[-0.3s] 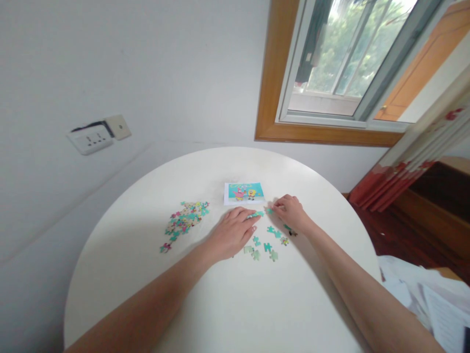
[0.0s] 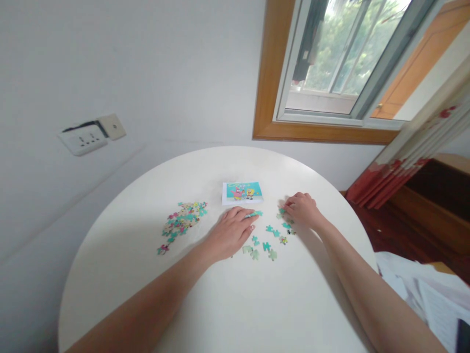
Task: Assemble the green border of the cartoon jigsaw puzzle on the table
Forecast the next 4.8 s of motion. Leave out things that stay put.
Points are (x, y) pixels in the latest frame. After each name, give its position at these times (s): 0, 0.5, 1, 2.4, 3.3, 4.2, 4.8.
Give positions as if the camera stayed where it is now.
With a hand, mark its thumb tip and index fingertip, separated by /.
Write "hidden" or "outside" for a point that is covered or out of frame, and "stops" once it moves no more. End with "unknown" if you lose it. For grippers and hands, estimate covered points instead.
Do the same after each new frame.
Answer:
teal jigsaw piece: (269, 228) (269, 228) (269, 228) (269, 228) (280, 239) (263, 211) (265, 212)
teal jigsaw piece: (276, 233) (276, 233) (276, 232) (280, 224) hidden hidden hidden
right hand: (285, 206)/(287, 208) (280, 234)/(281, 235) (283, 232)/(278, 233) (284, 223)/(280, 223) (283, 242)/(280, 237) (266, 208)/(265, 211) (267, 214)/(265, 211)

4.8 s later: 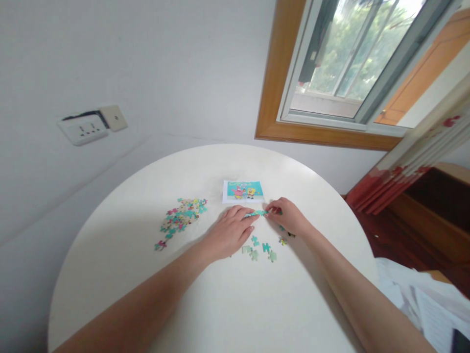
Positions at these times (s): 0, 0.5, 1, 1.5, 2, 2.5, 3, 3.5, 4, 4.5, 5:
teal jigsaw piece: (265, 213) (280, 224) hidden hidden hidden (281, 226) stops
teal jigsaw piece: (255, 240) (255, 240) (258, 239) (264, 235) (258, 228) (263, 212) stops
right hand: (267, 214)/(265, 211) (285, 227)/(279, 223) (268, 237)/(254, 238) (266, 234)/(265, 230) (266, 231)/(260, 227) (265, 212)/(265, 210) (267, 211)/(266, 212) (267, 211)/(264, 212) (270, 211)/(267, 211) (299, 229)/(290, 230) (291, 232)/(281, 232)

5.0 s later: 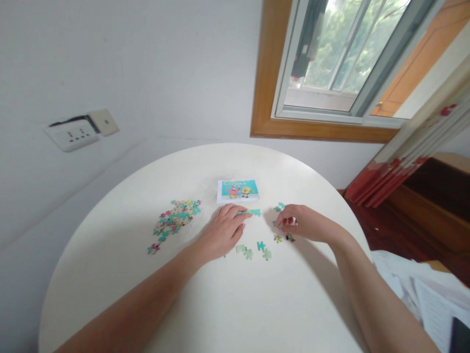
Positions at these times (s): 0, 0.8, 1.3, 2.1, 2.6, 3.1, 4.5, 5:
teal jigsaw piece: (275, 224) (275, 224) (273, 223) (268, 209) (262, 211) (261, 211) (288, 208) hidden
right hand: (286, 229)/(276, 230) (286, 225)/(281, 223) (278, 225)/(276, 222) (270, 206)/(266, 206) (265, 208)/(263, 208) (266, 207)/(263, 209) (291, 209)/(291, 210) (285, 231)/(282, 231)

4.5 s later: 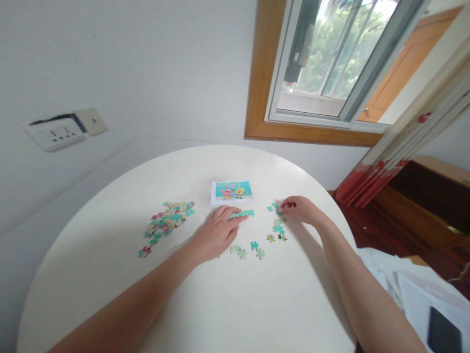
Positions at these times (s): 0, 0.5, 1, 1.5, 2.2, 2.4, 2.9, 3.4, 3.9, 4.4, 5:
teal jigsaw piece: (277, 228) (274, 231) (268, 225) (264, 224) (256, 210) stops
left hand: (236, 227)/(250, 218) (236, 227)/(250, 218) (236, 227)/(250, 219) (236, 227)/(250, 218) (237, 227)/(250, 219) (237, 228)/(250, 219) (237, 227)/(250, 219) (237, 227)/(250, 219) (237, 228)/(250, 219) (234, 219)/(240, 214) (202, 215)/(207, 212)
right hand: (284, 210)/(284, 211) (278, 231)/(276, 232) (276, 225)/(266, 225) (267, 224)/(264, 223) (259, 209)/(257, 208) (259, 208)/(255, 208) (261, 205)/(259, 207) (259, 210)/(255, 211) (261, 210)/(257, 211) (271, 204)/(267, 205) (277, 201)/(274, 202)

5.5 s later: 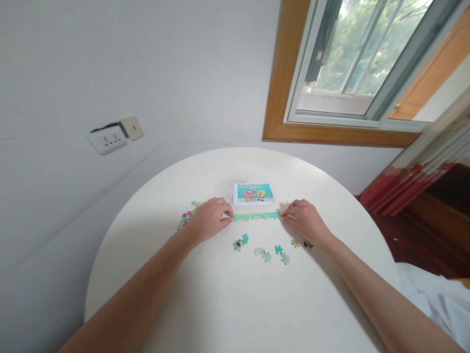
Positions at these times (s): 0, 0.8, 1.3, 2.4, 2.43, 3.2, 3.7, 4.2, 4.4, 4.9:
teal jigsaw piece: (245, 238) (245, 238) (245, 239) (256, 246) stops
teal jigsaw piece: hidden hidden hidden (302, 216) (302, 216) (303, 215) (294, 215) (271, 223) (269, 221) (263, 226)
left hand: (229, 218)/(230, 219) (229, 216)/(231, 214) (245, 240)/(242, 234) (260, 250)/(265, 245) (260, 251)/(266, 247) (241, 221)/(243, 219) (242, 220)/(244, 219) (256, 231)/(260, 228) (260, 228)/(259, 227) (263, 228)/(261, 229)
right hand: (284, 217)/(282, 218) (284, 215)/(281, 216) (294, 207)/(291, 208) (313, 221)/(306, 220) (313, 220)/(306, 219) (308, 218)/(306, 218) (298, 217)/(294, 213) (274, 222)/(276, 219) (272, 222)/(275, 219) (266, 223)/(270, 225)

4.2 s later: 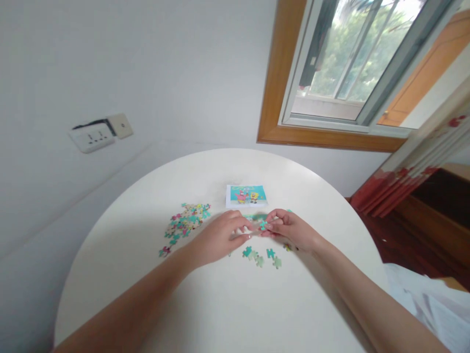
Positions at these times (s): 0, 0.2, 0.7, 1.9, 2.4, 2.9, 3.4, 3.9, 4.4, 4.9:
teal jigsaw piece: (263, 227) (261, 225) (255, 230) (223, 228) (227, 228) (228, 229) (227, 229) (227, 225) stops
left hand: (248, 235)/(252, 232) (252, 232)/(251, 230) (255, 232)/(253, 233) (222, 221)/(215, 231) (225, 222)/(219, 230) (222, 218)/(227, 216) stops
right hand: (266, 226)/(268, 223) (264, 225)/(267, 223) (258, 227)/(262, 229) (275, 225)/(269, 228) (279, 221)/(272, 222) (250, 232)/(240, 232) (234, 230)/(230, 229) stops

